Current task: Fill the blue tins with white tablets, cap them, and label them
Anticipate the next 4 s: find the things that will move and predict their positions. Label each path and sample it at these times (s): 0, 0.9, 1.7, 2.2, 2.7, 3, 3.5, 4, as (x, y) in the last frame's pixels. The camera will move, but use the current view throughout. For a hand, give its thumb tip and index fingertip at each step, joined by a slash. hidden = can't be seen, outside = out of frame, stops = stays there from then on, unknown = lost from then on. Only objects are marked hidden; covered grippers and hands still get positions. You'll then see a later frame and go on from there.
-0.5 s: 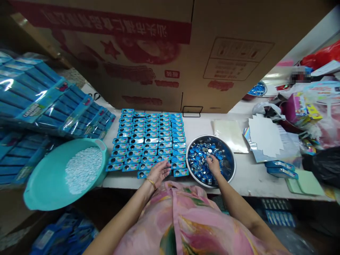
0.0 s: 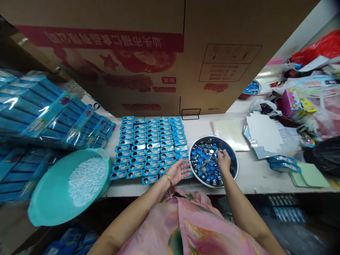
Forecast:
handful of blue and silver caps: (222, 154) (154, 171) (158, 174) (157, 174) (156, 175) (157, 176) (149, 173) (141, 161)
left hand: (182, 158)/(188, 161) (154, 162)/(157, 161) (160, 164)/(163, 164) (158, 166)/(163, 165) (158, 168)/(162, 166) (159, 170)/(163, 166) (152, 164)/(153, 161) (144, 151)/(146, 152)
right hand: (217, 150)/(217, 150) (180, 165)/(178, 163) (163, 169)/(161, 165) (185, 170)/(181, 168) (181, 174)/(181, 167) (171, 169)/(172, 165) (157, 162)/(156, 162) (158, 132)/(157, 132)

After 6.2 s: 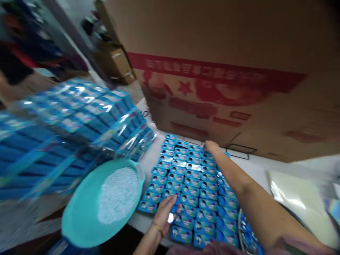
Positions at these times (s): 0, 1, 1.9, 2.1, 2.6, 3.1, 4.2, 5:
handful of blue and silver caps: (172, 214) (184, 202) (179, 201) (181, 195) (183, 202) (181, 203) (181, 209) (180, 219)
left hand: (179, 195)/(179, 198) (185, 192)/(186, 187) (179, 187)/(181, 186) (182, 182)/(184, 182) (185, 188)/(186, 188) (181, 190)/(182, 190) (177, 189)/(185, 192) (176, 193)/(184, 194)
right hand: (204, 147)/(206, 145) (207, 157)/(206, 151) (205, 151)/(208, 147) (191, 171)/(190, 167) (207, 164)/(206, 162) (205, 164)/(205, 159) unknown

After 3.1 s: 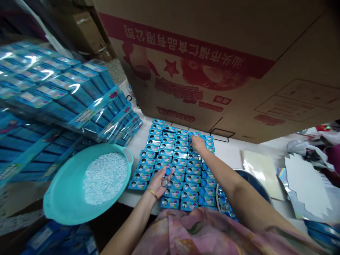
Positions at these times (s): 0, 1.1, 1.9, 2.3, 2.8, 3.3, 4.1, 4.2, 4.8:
handful of blue and silver caps: (166, 178) (167, 182) (165, 190) hidden hidden hidden hidden hidden hidden
handful of blue and silver caps: hidden hidden hidden hidden hidden hidden (244, 200) (250, 202) (186, 187)
left hand: (167, 167)/(168, 167) (163, 166)/(170, 169) (162, 170)/(170, 170) (159, 167)/(169, 168) (166, 171)/(172, 172) (165, 180)/(168, 178) (180, 189)/(182, 188) (187, 189)/(189, 189) (187, 176)/(190, 178)

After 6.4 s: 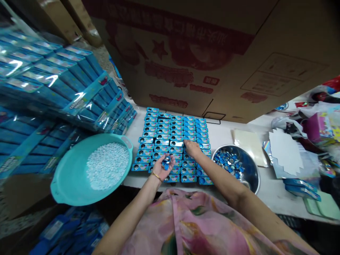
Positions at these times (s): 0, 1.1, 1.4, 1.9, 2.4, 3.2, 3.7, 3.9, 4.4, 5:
handful of blue and silver caps: (167, 163) (168, 164) (171, 164) (172, 169) (166, 170) (171, 174) (164, 177) (162, 176) (171, 177) (179, 184)
left hand: (166, 155)/(168, 154) (167, 159)/(170, 157) (169, 160)/(172, 157) (174, 164)/(175, 160) (169, 165)/(170, 161) (174, 171)/(176, 163) (167, 169)/(169, 169) (163, 171)/(165, 170) (171, 174)/(173, 166) (181, 181)/(183, 173)
right hand: (182, 150)/(181, 143) (185, 155)/(185, 149) (176, 159)/(172, 156) (177, 164)/(175, 164) (188, 160)/(186, 158) (174, 169)/(170, 167) (186, 168)/(185, 167) (185, 169)/(183, 164) (174, 172)/(170, 169) (188, 171)/(183, 170)

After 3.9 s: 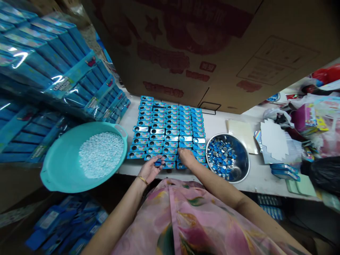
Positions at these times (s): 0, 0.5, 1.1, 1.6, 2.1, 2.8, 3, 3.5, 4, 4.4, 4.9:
handful of blue and silver caps: (158, 163) (167, 163) (174, 169) (161, 170) (154, 175) (143, 172) (144, 169) hidden hidden hidden hidden
left hand: (159, 158)/(160, 157) (167, 160)/(168, 153) (177, 166)/(178, 159) (161, 164)/(164, 163) (156, 176)/(159, 161) (144, 164)/(148, 160) (143, 162)/(148, 158) (140, 158)/(144, 155) (143, 161)/(147, 158) (152, 157)/(156, 154) (163, 149)/(167, 149)
right hand: (180, 157)/(179, 152) (170, 159)/(166, 156) (183, 157)/(178, 157) (182, 164)/(179, 158) (157, 169)/(155, 169) (164, 165)/(165, 158) (155, 163)/(158, 161) (164, 159)/(164, 156) unknown

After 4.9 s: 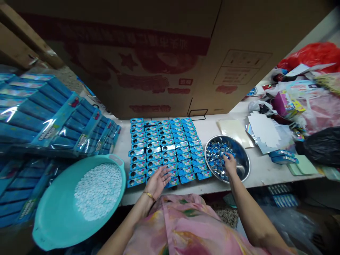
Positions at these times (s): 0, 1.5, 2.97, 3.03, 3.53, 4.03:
handful of blue and silver caps: (227, 157) (144, 179) (146, 188) (144, 188) (142, 182) (142, 178)
left hand: (163, 168)/(167, 166) (141, 172)/(143, 169) (140, 175)/(145, 176) (139, 176)/(145, 176) (141, 170)/(143, 171) (140, 169)/(141, 170)
right hand: (223, 154)/(224, 152) (167, 166)/(165, 163) (167, 160)/(164, 156) (164, 160)/(163, 157) (155, 154)/(154, 155) (164, 154)/(165, 148)

